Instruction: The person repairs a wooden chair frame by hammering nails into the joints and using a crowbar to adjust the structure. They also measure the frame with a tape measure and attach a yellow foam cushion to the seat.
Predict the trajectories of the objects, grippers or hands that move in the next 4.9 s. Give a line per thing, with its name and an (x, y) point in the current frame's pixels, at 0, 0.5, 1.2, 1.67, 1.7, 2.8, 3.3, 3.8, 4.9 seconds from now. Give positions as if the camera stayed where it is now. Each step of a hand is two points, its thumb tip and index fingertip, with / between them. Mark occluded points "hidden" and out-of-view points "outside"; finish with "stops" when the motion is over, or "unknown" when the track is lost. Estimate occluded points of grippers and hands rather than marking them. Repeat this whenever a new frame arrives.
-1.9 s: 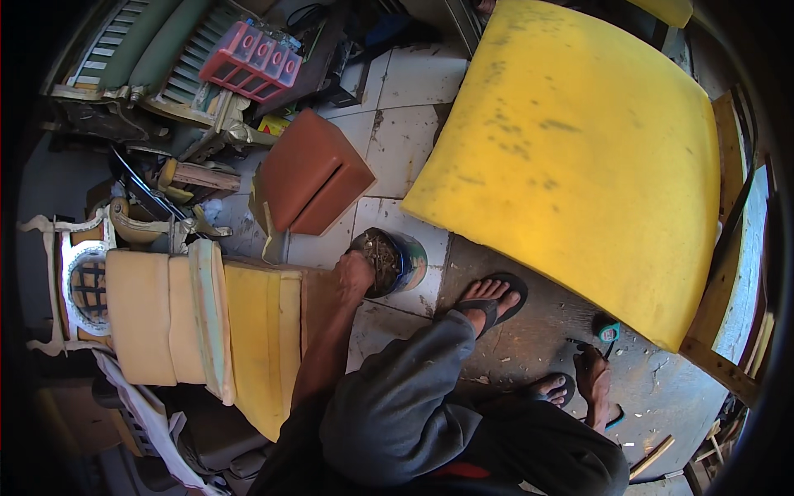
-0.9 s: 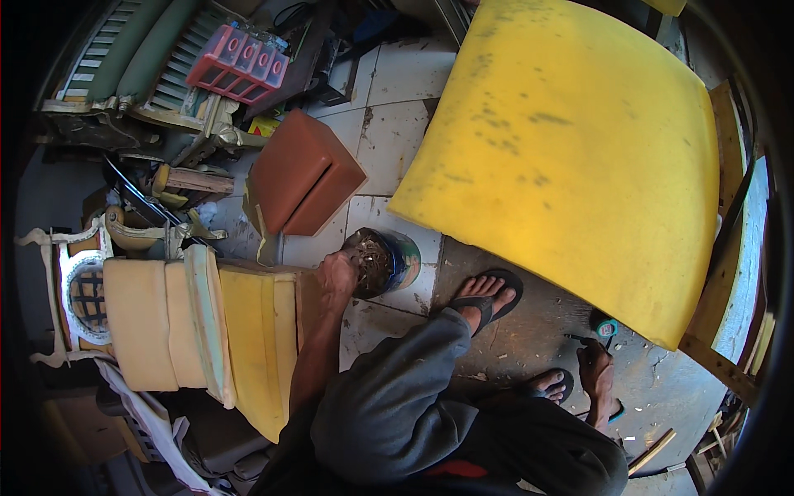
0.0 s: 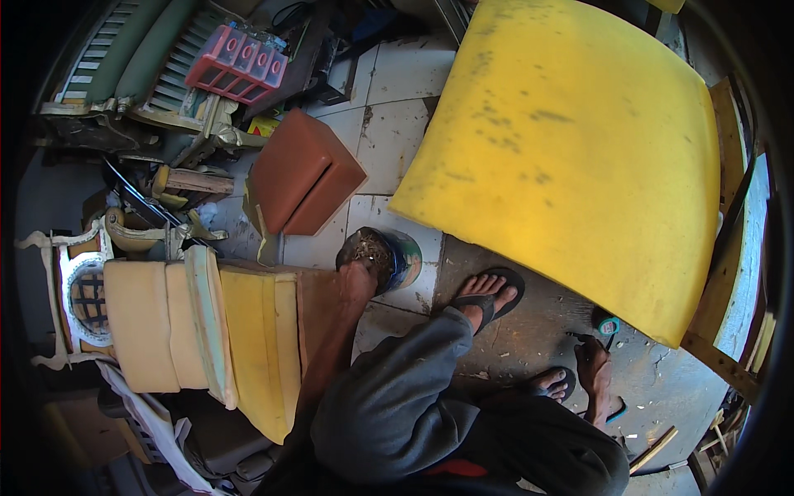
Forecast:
claw hammer with orange handle: hidden hidden hidden hidden hidden hidden hidden (589, 472) (552, 474)
long metal nail: hidden hidden hidden hidden hidden hidden (346, 259) (547, 342) hidden
right hand: (580, 348)/(583, 338) (581, 349)/(583, 339) (582, 345)/(585, 335) (581, 343)/(580, 332) (581, 343)/(581, 333) (581, 343)/(580, 333) (577, 336)/(577, 329) (541, 354)/(534, 345) (520, 463)/(524, 468)

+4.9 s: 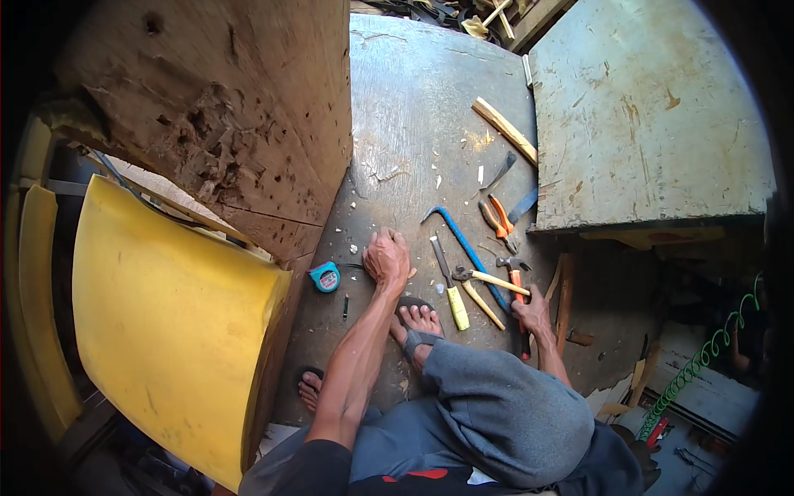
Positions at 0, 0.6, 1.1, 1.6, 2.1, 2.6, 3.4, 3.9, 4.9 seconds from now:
claw hammer with orange handle: (517, 293) (545, 295) (424, 243) (426, 242) (416, 246) (438, 247) (420, 250) stops
right hand: (519, 302)/(527, 290) (537, 316)/(548, 295) (431, 257)/(434, 241) (434, 256)/(438, 239) (426, 260)/(428, 244) (439, 263)/(443, 250) stops

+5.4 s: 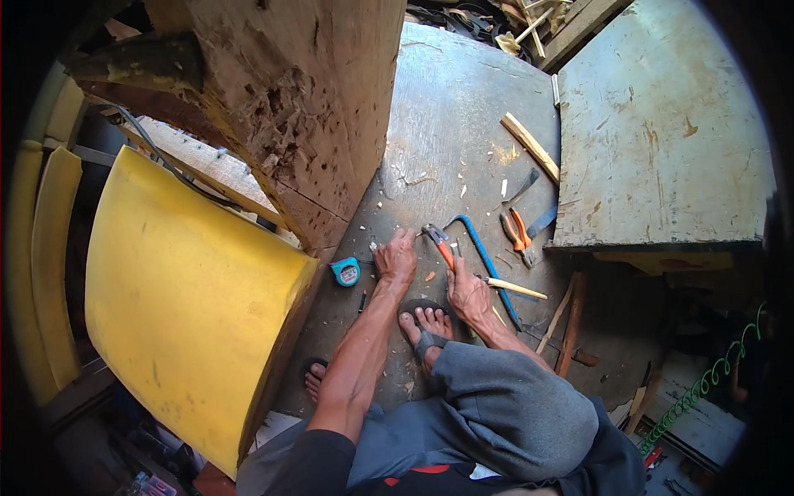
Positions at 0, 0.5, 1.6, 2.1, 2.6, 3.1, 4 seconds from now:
claw hammer with orange handle: (445, 253) (450, 250) (473, 255) (441, 258) (425, 252) (430, 252) (464, 268)
long metal nail: (418, 234) (420, 234) hidden hidden (394, 239) (390, 239) (383, 240)
reddish-brown wooden stick: (573, 322) (573, 322) (573, 322) (573, 322) (573, 322) (573, 322) (562, 311)
left hand: (409, 239)/(411, 238) (411, 236)/(408, 234) (393, 241)/(389, 234) (388, 247)/(387, 245) (386, 251)/(387, 245) (388, 245)/(386, 245) (380, 248)/(381, 245)
right hand: (451, 271)/(457, 257) (451, 270)/(458, 256) (469, 272)/(475, 265) (444, 278)/(450, 267) (428, 269)/(433, 258) (437, 272)/(440, 256) (549, 334)/(560, 334)

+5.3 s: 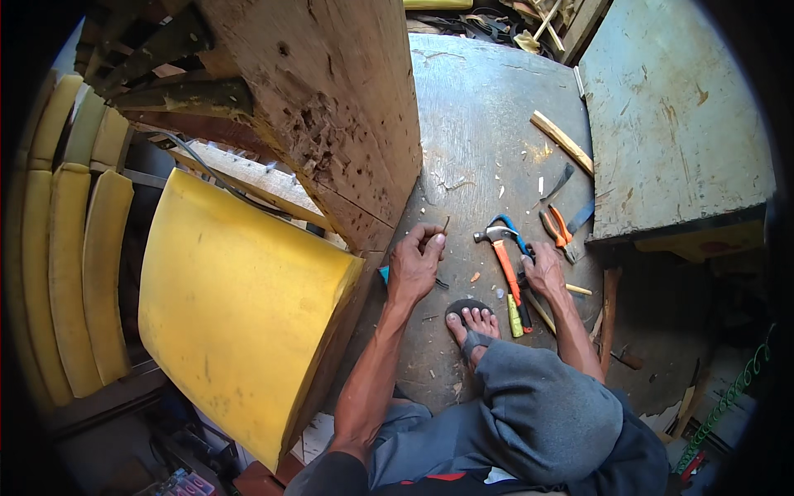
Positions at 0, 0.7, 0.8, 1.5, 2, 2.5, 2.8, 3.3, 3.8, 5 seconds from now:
claw hammer with orange handle: (506, 269) (506, 269) (505, 261) (503, 262) (496, 228) (560, 265) (513, 255) (500, 227) (441, 206) (453, 215)
long metal nail: (445, 224) (406, 204) (401, 196) (349, 122) (342, 116) (347, 111) (348, 103) (332, 104) (315, 106) (324, 65)
left hand: (440, 239)/(440, 238) (418, 221)/(413, 208) (385, 213)/(376, 200) (316, 146)/(321, 101) (310, 151)/(316, 98) (301, 149)/(311, 95) (296, 148)/(307, 94) (290, 153)/(295, 97) (285, 143)/(291, 94) (255, 110)/(297, 124)
right hand: (526, 259)/(531, 247) (516, 267)/(523, 256) (508, 270)/(517, 257) (501, 274)/(511, 263) (489, 248)/(499, 233) (465, 266)/(485, 204) (446, 266)/(450, 218) (461, 261)/(460, 219) (451, 249)/(441, 206) (467, 228)/(451, 205)

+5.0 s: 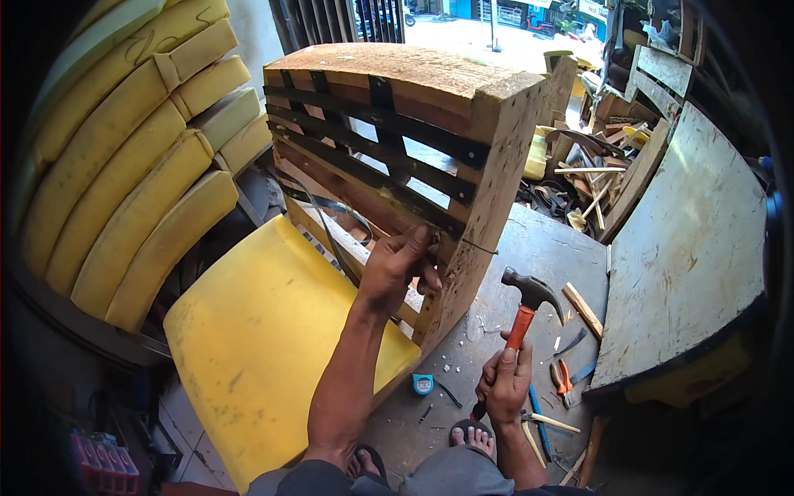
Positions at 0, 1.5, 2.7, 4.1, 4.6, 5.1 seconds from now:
claw hammer with orange handle: (520, 327) (503, 296) (528, 313) (576, 338) (562, 294) (501, 267)
left hand: (425, 231)/(439, 251) (435, 217)/(443, 220) (424, 215)/(435, 215) (429, 210)/(437, 214) (423, 208)/(431, 214) (424, 205)/(431, 213)
right hand: (510, 348)/(502, 334) (506, 324)/(502, 307) (503, 324)/(496, 307) (540, 326)/(531, 304) (531, 312)/(523, 297) (511, 297)/(501, 286)

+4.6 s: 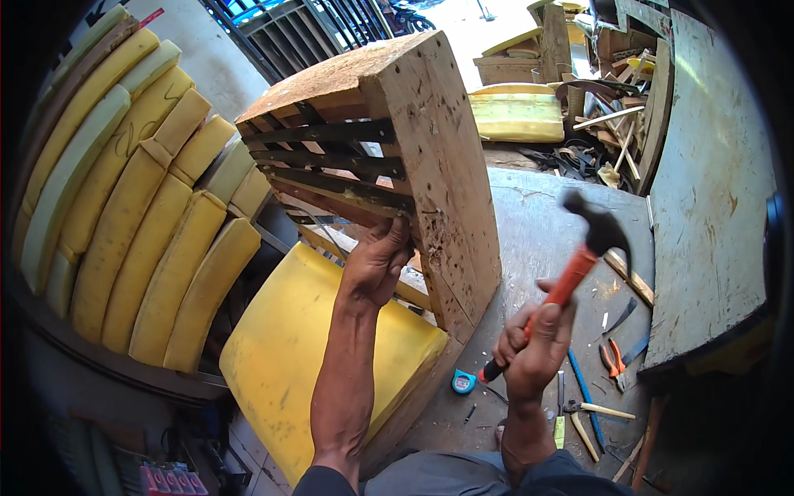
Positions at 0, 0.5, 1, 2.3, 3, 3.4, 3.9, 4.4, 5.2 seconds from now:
claw hammer with orange handle: (568, 280) (493, 260) (474, 258) (455, 250) (476, 251) (503, 235) (470, 247) (450, 249) (476, 241)
left hand: (396, 216)/(411, 218) (397, 212)/(411, 217) (398, 208)/(412, 214) (365, 191)/(406, 195) (397, 203)/(415, 231) (388, 199)/(405, 231) (392, 200)/(410, 226) (386, 198)/(407, 219) (381, 198)/(398, 224)
right hand: (530, 309)/(524, 290) (508, 292)/(498, 280) (494, 284)/(483, 273) (470, 273)/(461, 242) (490, 276)/(486, 275) (502, 262)/(485, 270) (467, 274)/(471, 273) (441, 273)/(453, 268) (468, 267)/(467, 266)

